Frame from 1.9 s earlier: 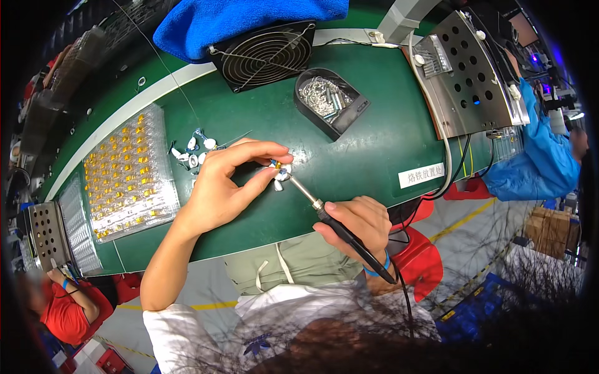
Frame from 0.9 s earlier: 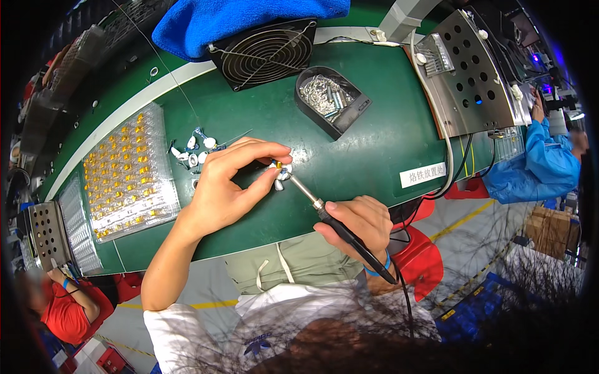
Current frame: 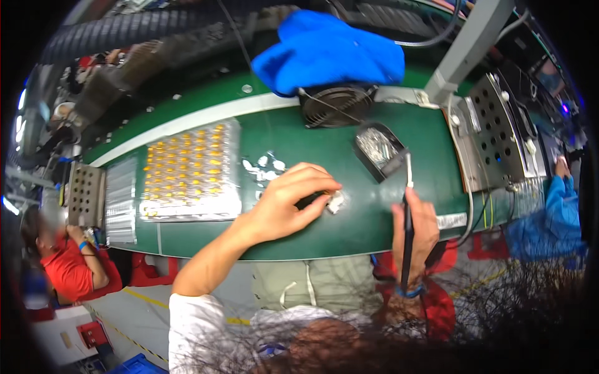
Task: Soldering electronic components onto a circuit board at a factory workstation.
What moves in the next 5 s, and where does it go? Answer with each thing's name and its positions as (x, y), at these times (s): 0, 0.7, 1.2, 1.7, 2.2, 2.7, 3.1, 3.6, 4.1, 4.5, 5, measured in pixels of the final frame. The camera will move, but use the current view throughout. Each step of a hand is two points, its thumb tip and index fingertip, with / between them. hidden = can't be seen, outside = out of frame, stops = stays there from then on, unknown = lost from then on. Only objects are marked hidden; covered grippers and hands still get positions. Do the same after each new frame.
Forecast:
soldering iron with black handle: (408, 217) (397, 222) (401, 221) (400, 219) (401, 214) (403, 216) (381, 225) (384, 230) (358, 226) (369, 223) (365, 229)
white earbud shell with circuit board: (334, 204) (323, 222) hidden hidden hidden hidden hidden hidden hidden hidden hidden
white earbud shell with circuit board: hidden hidden hidden (192, 88) (200, 90) (205, 78) (308, 189) (332, 205) stops
left hand: (325, 199)/(335, 188) (305, 225)/(317, 212) (247, 73)/(249, 69) (259, 100)/(265, 90) (198, 94)/(198, 92) (204, 83)/(204, 78) (296, 182)/(308, 166) (327, 194)/(333, 180) (320, 189)/(328, 173) (145, 170)/(144, 159) (156, 169)/(156, 159)
right hand: (395, 207)/(408, 186) (383, 214)/(393, 193) (385, 216)/(397, 198) (385, 219)/(396, 199) (388, 217)/(396, 197) (393, 211)/(401, 192) (367, 214)/(376, 196) (369, 217)/(377, 198) (349, 214)/(342, 197) (348, 215)/(354, 198) (343, 217)/(350, 200)

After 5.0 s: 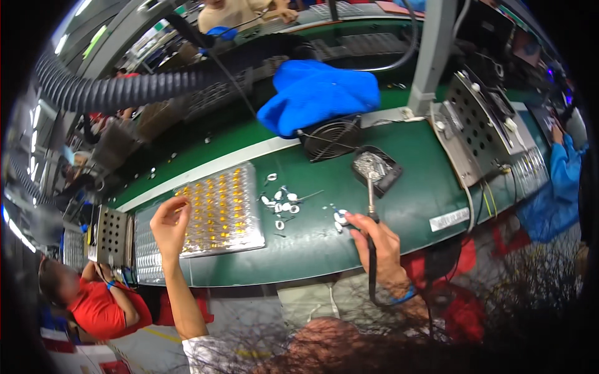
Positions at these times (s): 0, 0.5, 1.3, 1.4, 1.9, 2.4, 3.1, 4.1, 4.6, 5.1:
soldering iron with black handle: (373, 238) (394, 254) (377, 258) (378, 258) (381, 259) (386, 258) hidden (380, 259) stops
small yellow component: (187, 200) hidden hidden hidden hidden (338, 214) stops
left hand: (185, 207)/(185, 198) (331, 203)/(336, 198) (335, 212)/(339, 206) (336, 212)/(339, 206) (335, 213)/(338, 207) (337, 217)/(341, 204) stops
right hand: (353, 232)/(354, 215) (370, 261)/(385, 230) (360, 258)/(374, 241) (359, 258)/(374, 241) (362, 260)/(376, 242) (365, 260)/(381, 241) unknown

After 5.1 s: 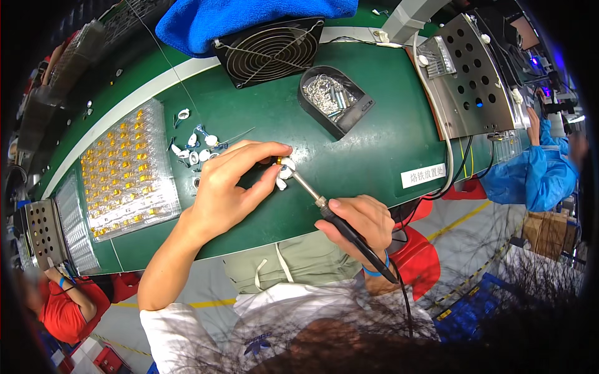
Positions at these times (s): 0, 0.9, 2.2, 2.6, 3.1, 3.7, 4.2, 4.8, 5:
soldering iron with black handle: (341, 224) (338, 222) (362, 181) (358, 176) (365, 182) (359, 189) (348, 203) (325, 194) (332, 190)
white earbud shell with circuit board: (283, 177) (282, 176) (168, 102) (170, 48) (170, 48) hidden hidden hidden hidden
white earbud shell with circuit board: hidden hidden hidden hidden (110, 79) (165, 115) (274, 185) (285, 177) (282, 176)
small yellow component: (279, 160) (279, 159) hidden (160, 52) (160, 52) hidden hidden hidden hidden
left hand: (275, 168)/(286, 148) (275, 168)/(287, 146) (153, 94)/(152, 83) (105, 95)/(107, 83) (103, 81)/(105, 73) (106, 79)/(109, 77) (257, 175)/(261, 169) (259, 169)/(267, 146) (123, 175)/(120, 159)
right hand: (315, 225)/(332, 203) (312, 224)/(329, 202) (337, 176)/(350, 148) (338, 174)/(351, 149) (345, 176)/(359, 156) (338, 180)/(350, 156) (323, 185)/(328, 169) (307, 188)/(291, 175) (312, 185)/(307, 168)

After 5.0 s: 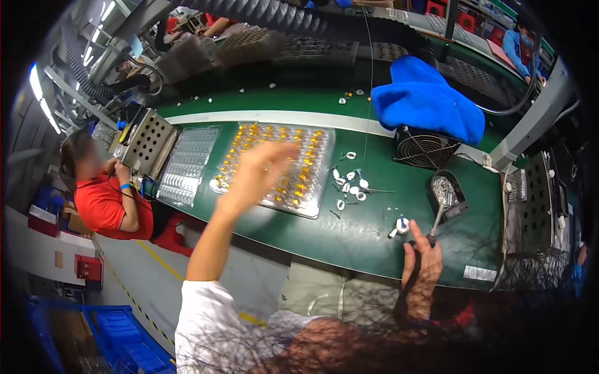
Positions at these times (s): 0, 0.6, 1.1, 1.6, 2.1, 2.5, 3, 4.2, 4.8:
soldering iron with black handle: (420, 254) (423, 257) (426, 270) (416, 283) (412, 281) (412, 281) (420, 284) (414, 282) (430, 275)
small yellow component: hidden (240, 132) hidden hidden hidden hidden hidden (398, 218) (399, 218)
left hand: (288, 160)/(294, 149) (236, 139)/(233, 124) (368, 203)/(378, 197) (392, 217)/(397, 215) (390, 221)/(395, 220) (391, 221)/(396, 219) (388, 223)/(396, 218) (393, 223)/(405, 211) (394, 223)/(405, 211)
right hand: (408, 246)/(413, 231) (407, 244)/(420, 230) (407, 264)/(426, 244) (401, 271)/(422, 263) (397, 272)/(416, 262) (397, 273)/(415, 263) (403, 275)/(423, 266) (399, 274)/(419, 265) (411, 271)/(436, 260)

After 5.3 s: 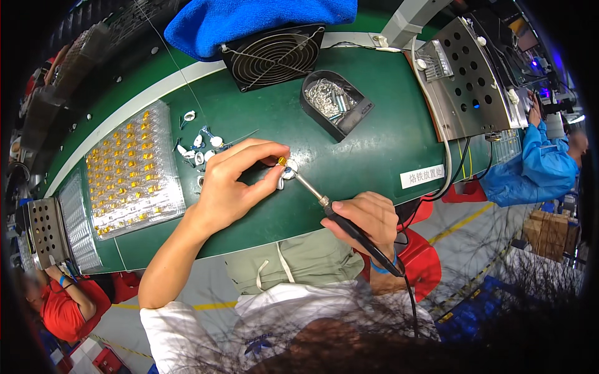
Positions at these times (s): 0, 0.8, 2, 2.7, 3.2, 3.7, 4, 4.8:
soldering iron with black handle: (344, 223) (350, 221) (359, 184) (359, 189) (354, 198) (315, 208) (331, 204) (337, 207)
white earbud shell with circuit board: (284, 177) (285, 174) (196, 47) hidden hidden hidden hidden hidden
white earbud shell with circuit board: hidden hidden hidden (116, 101) (244, 182) (276, 184) (288, 177) (285, 177)
left hand: (278, 169)/(284, 150) (279, 168)/(286, 150) (191, 37)/(185, 38) (106, 102)/(110, 96) (224, 169)/(234, 164) (270, 173)/(278, 158) (139, 168)/(135, 154) (121, 156)/(118, 146)
right hand: (323, 221)/(336, 203) (326, 222)/(341, 204) (333, 184)/(348, 160) (337, 188)/(351, 165) (332, 187)/(334, 172) (301, 198)/(292, 188) (310, 190)/(305, 178) (310, 193)/(309, 175)

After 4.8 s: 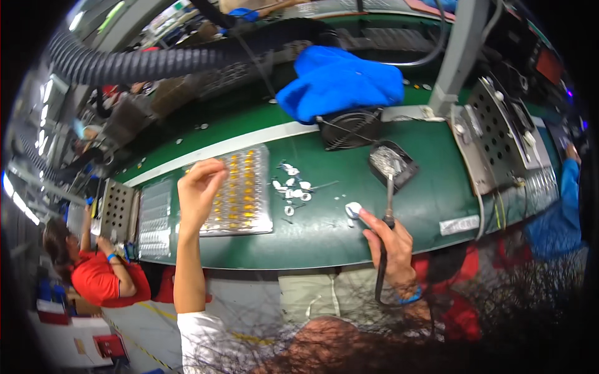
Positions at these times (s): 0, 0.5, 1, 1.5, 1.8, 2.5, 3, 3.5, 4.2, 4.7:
soldering iron with black handle: (386, 241) (400, 268) (387, 264) (385, 263) (384, 263) (389, 264) (386, 264) (386, 264) (403, 253) (395, 233)
white earbud shell with circuit board: (351, 216) (349, 217) (350, 219) (350, 220) (350, 220) (350, 220) (350, 221) (350, 221) (348, 219) (260, 127)
left hand: (225, 176)/(225, 168) (338, 199)/(343, 191) (344, 211)/(349, 205) (346, 213)/(350, 207) (346, 213)/(350, 207) (345, 215)/(349, 209) (343, 217)/(349, 209) (344, 217)/(350, 208) (345, 217)/(351, 209) (254, 123)/(254, 117)
right hand: (367, 231)/(368, 214) (376, 267)/(393, 239) (369, 259)/(383, 245) (368, 261)/(380, 245) (368, 260)/(380, 245) (370, 262)/(385, 246) (368, 263)/(382, 246) (368, 263)/(381, 246) (381, 253)/(399, 229) (377, 227)/(386, 205)

